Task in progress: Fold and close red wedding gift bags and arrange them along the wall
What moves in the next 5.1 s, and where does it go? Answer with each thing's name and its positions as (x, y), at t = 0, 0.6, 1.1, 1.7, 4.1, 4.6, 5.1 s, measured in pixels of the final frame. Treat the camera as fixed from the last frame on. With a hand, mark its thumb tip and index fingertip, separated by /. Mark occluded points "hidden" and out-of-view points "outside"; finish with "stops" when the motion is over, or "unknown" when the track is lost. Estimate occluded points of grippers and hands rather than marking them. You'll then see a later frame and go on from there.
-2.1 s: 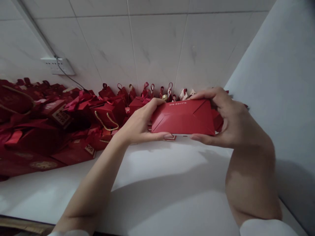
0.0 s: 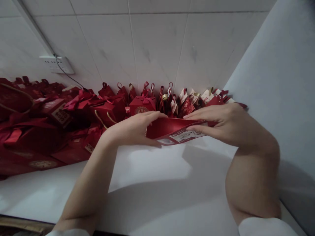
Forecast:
red gift bag with clear window: (177, 130) (168, 144) (166, 144) (165, 145) outside outside outside
left hand: (161, 144)/(168, 118) (167, 145)/(162, 138) (171, 138)/(166, 137) (162, 133)/(165, 133) unknown
right hand: (190, 129)/(182, 124) (176, 130)/(171, 125) (174, 126)/(174, 129) (173, 134)/(175, 136) outside/(25, 182) outside outside

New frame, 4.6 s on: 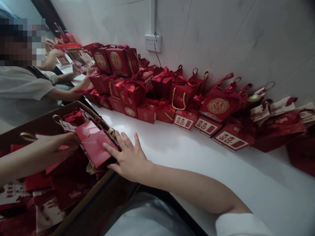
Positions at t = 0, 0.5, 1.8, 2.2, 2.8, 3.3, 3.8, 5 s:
red gift bag with white flap and red loop: outside outside outside outside outside outside outside (216, 148)
small red box with ribbon bow: (234, 136) (234, 136) (234, 136) (234, 136) (234, 136) (234, 136) (234, 136) (236, 123)
right hand: (105, 167)/(104, 144) (165, 181)/(159, 175) (193, 183)/(189, 166) (198, 181)/(194, 166) (202, 174)/(199, 161) outside outside (236, 130)/(245, 111)

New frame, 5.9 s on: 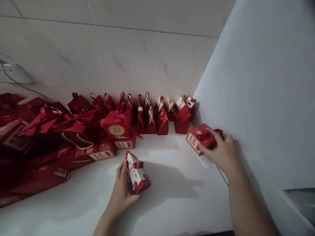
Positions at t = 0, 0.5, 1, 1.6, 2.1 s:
small red box with ribbon bow: (201, 140) (195, 123) (194, 123) stops
red ribbon box with round gold emblem: (118, 125) (118, 125) (118, 125) (115, 125) (200, 107)
right hand: (198, 143)/(206, 129) (187, 126)/(196, 118) (182, 119)/(193, 110) (119, 136)/(122, 112) (197, 109)/(208, 101)

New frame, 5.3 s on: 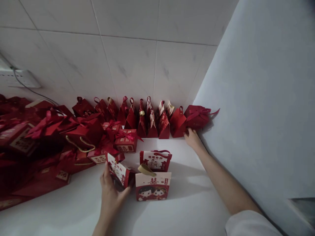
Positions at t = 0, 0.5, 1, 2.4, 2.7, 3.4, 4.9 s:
red gift bag with white flap and red loop: (120, 172) (121, 171) (122, 171) (123, 170) (123, 170) (126, 180) (126, 180)
red double-happiness box with bow: (102, 155) (102, 155) (102, 155) (102, 155) (102, 155) (102, 155) (79, 124)
red bag with gold rope handles: (84, 136) (84, 136) (84, 136) (84, 136) (84, 136) (84, 136) (89, 148)
left hand: (130, 180)/(107, 163) (129, 181)/(107, 162) (129, 180)/(108, 161) (131, 180)/(109, 161) (131, 181)/(109, 162) (86, 164)/(69, 149) (109, 150)/(67, 144)

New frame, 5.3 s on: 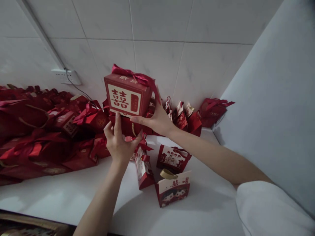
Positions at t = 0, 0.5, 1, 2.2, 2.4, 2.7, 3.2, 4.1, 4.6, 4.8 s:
red gift bag with white flap and red loop: (144, 168) (144, 168) (144, 168) (146, 167) (152, 161) (161, 149) (156, 134) hidden hidden hidden
cartoon couple gift bag with gold loop: (174, 189) (174, 189) (174, 189) (174, 189) (174, 189) (181, 166) (177, 145) (170, 147) (169, 152) (168, 152)
red gift bag with white flap and red loop: (173, 159) (173, 159) (173, 159) (173, 159) (173, 159) (183, 145) (176, 129) stops
red double-happiness box with bow: (128, 96) (175, 85) hidden (217, 114) stops
red bag with gold rope handles: (129, 125) (166, 120) hidden (214, 130) stops
left hand: (142, 133)/(116, 115) (168, 129)/(153, 99) (144, 137)/(139, 119) (157, 184)/(138, 153) (158, 176)/(149, 148) (164, 159)/(159, 140) (158, 147)/(145, 135) (172, 131)/(168, 125) (166, 127)/(168, 131) (170, 133)/(170, 135)
right hand: (131, 121)/(156, 81) (170, 113)/(189, 84) unknown

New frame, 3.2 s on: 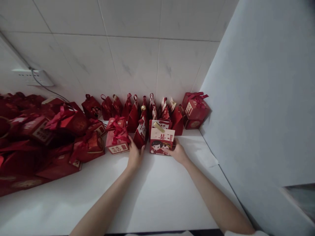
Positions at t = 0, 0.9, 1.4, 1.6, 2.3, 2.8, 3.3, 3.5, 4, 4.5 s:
cartoon couple gift bag with gold loop: (161, 141) (150, 143) (148, 147) (148, 148) (144, 153) (148, 147) (148, 148) (149, 150) (151, 153) (149, 154)
left hand: (144, 145)/(129, 134) (151, 128)/(148, 122) (145, 124)/(148, 128) (149, 129)/(150, 131) (146, 125)/(141, 137) (146, 129)/(145, 135) (147, 134)/(139, 141) (147, 133)/(141, 140) (147, 134)/(143, 140) (146, 135)/(145, 140)
right hand: (164, 148)/(169, 140) (160, 138)/(158, 131) (155, 128)/(156, 132) (153, 128)/(154, 132) (149, 133)/(139, 134) (151, 131)/(148, 125) (148, 131)/(151, 132) (150, 130)/(152, 133) (151, 130)/(152, 134) (151, 133)/(151, 135)

